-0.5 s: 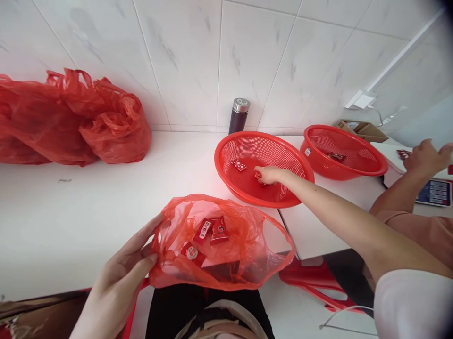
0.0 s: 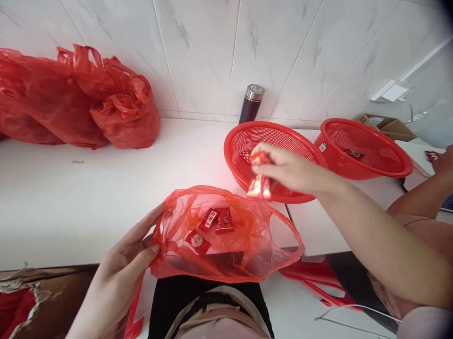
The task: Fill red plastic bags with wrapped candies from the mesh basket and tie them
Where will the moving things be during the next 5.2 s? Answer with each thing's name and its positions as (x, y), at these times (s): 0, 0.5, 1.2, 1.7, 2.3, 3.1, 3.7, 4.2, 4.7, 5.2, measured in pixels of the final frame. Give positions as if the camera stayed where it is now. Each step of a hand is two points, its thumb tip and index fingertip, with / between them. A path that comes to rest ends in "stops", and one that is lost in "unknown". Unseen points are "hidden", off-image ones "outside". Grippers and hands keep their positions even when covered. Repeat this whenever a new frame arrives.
red plastic bag: (219, 237) (212, 242) (217, 243) (216, 240) (203, 234) (183, 235) (170, 294) (176, 250) (191, 229) (177, 237)
red and gold wrapped candies: (260, 179) (202, 247) (202, 247) (202, 247) (202, 247) hidden hidden hidden hidden hidden
red and white wrapped candy: (246, 156) (246, 156) (246, 160) (239, 173) (221, 232) hidden hidden hidden hidden hidden
left hand: (163, 237)/(162, 207) (160, 241)/(158, 210) (158, 240)/(157, 210) (157, 238)/(153, 207) (147, 233)/(135, 204) (9, 199)/(31, 201) (203, 228)/(207, 193) (173, 161)/(181, 191) (158, 194)/(175, 186) (139, 225)/(157, 208)
right hand: (252, 168)/(252, 168) (228, 209)/(232, 213) (248, 168)/(241, 160) (244, 171)/(234, 168) (231, 238)/(221, 235) (313, 170)/(290, 167) unknown

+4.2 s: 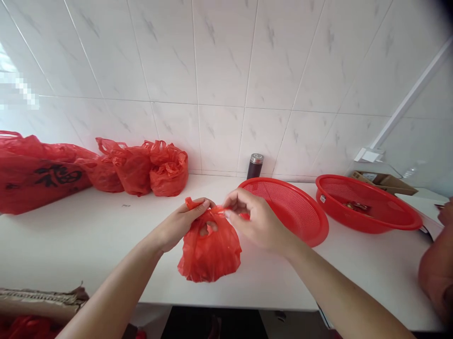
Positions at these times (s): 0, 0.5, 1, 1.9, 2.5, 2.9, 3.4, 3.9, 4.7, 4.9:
red plastic bag: (210, 250) (213, 250) (201, 261) (197, 260) (201, 252) (198, 253) (193, 247) (206, 243) stops
left hand: (211, 202)/(212, 219) (195, 224)/(206, 219) (178, 247)/(188, 238) (182, 242)/(180, 253) (186, 234)/(182, 246) (176, 241)/(175, 250) (156, 246)/(157, 265) (198, 240)/(198, 226) (203, 238)/(204, 228) (203, 239)/(205, 226)
right hand: (226, 218)/(222, 218) (214, 211)/(204, 206) (223, 211)/(219, 221) (212, 229)/(210, 234) (216, 227)/(216, 231) (223, 224)/(221, 226) (228, 220)/(225, 222) (222, 220)/(223, 214) (216, 222)/(210, 228) (210, 230)/(208, 224)

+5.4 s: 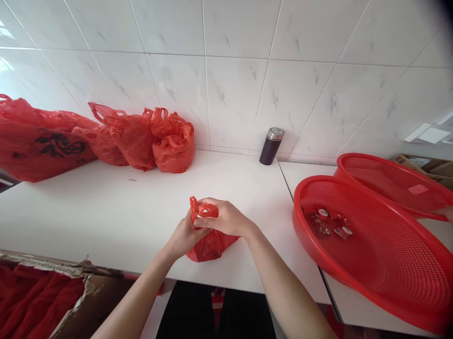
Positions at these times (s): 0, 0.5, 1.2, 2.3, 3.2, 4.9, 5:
red plastic bag: (211, 241) (223, 250) (223, 239) (210, 232) outside (89, 188) (89, 188)
red bag stuffed with bags: (173, 147) (173, 147) (173, 147) (173, 147) (173, 147) (188, 151) (199, 157)
left hand: (212, 223)/(211, 212) (220, 234)/(217, 239) (212, 222)/(219, 214) (152, 203)/(152, 187) outside (184, 165)/(180, 159) (190, 170)/(186, 162)
right hand: (197, 221)/(197, 216) (202, 188)/(211, 197) (227, 175)/(218, 189) (211, 195)/(203, 198) (194, 235)/(198, 233) unknown

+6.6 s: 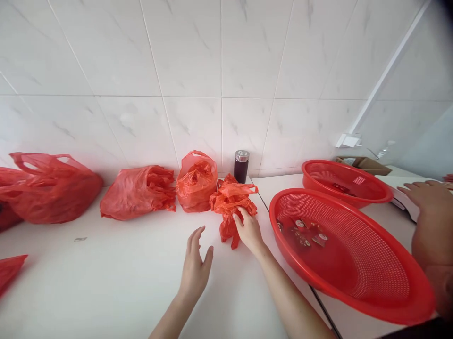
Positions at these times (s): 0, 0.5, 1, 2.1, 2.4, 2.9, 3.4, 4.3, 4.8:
red plastic bag: hidden (219, 206) (199, 266) (188, 270) (200, 284) (191, 288) (199, 303) (205, 295) outside
bunch of crumpled red bags: (232, 205) (236, 189) (242, 228) (229, 206) stops
red mesh basket: (347, 254) (347, 254) (347, 254) (347, 254) (347, 254) (347, 254) (347, 254) (347, 254) (340, 244)
right hand: (236, 214)/(235, 206) (244, 208)/(240, 195) (244, 219)/(241, 204) (227, 252)/(223, 249) (235, 232)/(238, 226) (251, 269)/(243, 261) (221, 282)/(215, 283) (237, 324)/(218, 289) (342, 309)/(321, 274)

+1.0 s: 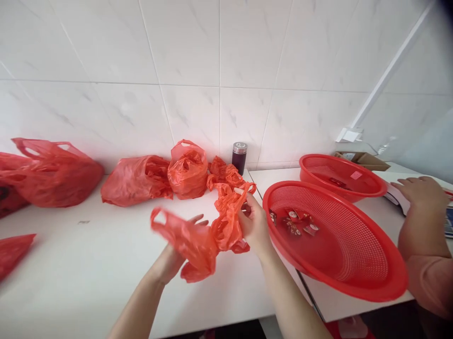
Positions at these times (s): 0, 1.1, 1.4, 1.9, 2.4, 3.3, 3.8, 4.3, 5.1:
red plastic bag: (191, 247) (180, 251) (192, 260) (182, 266) (189, 279) (196, 274) (213, 328) (210, 332) (201, 291)
bunch of crumpled red bags: (229, 212) (221, 187) stops
red mesh basket: (333, 240) (333, 240) (333, 240) (333, 240) (333, 240) (333, 240) (325, 233) (284, 228) (279, 221)
dark red wrapped candies: hidden hidden hidden hidden hidden hidden hidden (268, 221) (273, 196)
left hand: (194, 227)/(202, 215) (151, 260)/(160, 254) (112, 288)/(100, 282) (131, 275)/(146, 257) (159, 270)/(161, 254) (155, 290)/(167, 264) outside/(149, 311) outside/(158, 295) (164, 292)/(169, 261)
right hand: (234, 205)/(232, 191) (218, 236)/(215, 233) (225, 216)/(229, 212) (238, 251)/(231, 243) (211, 262)/(205, 263) (223, 297)/(209, 269) (320, 287)/(305, 258) (247, 210)/(247, 194) (268, 202)/(266, 198)

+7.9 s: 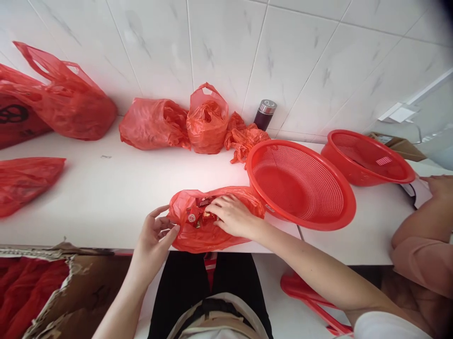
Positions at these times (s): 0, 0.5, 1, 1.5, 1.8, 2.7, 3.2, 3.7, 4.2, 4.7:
red plastic bag: (211, 223) (212, 219) (212, 219) (209, 219) (206, 217) (189, 225) (188, 191) (192, 216) (185, 204) (196, 217)
handful of red wrapped candies: (203, 218) (215, 220) (217, 222) (211, 218) (216, 219) hidden hidden hidden hidden hidden
left hand: (179, 223)/(169, 207) (163, 224)/(158, 213) (173, 226)/(169, 221) (170, 226)/(170, 231) (145, 225)/(156, 229) (121, 109)/(138, 101) (140, 97)/(161, 74) (198, 136)/(197, 159) (192, 178)/(201, 182) (179, 180)/(200, 173)
right hand: (216, 221)/(207, 213) (227, 218)/(220, 217) (229, 224)/(226, 224) (219, 217)/(211, 222) (253, 217)/(245, 209) (279, 144)/(282, 126) (243, 108)/(242, 83) (195, 142)/(191, 129) (201, 148)/(193, 138) (204, 166)/(208, 178)

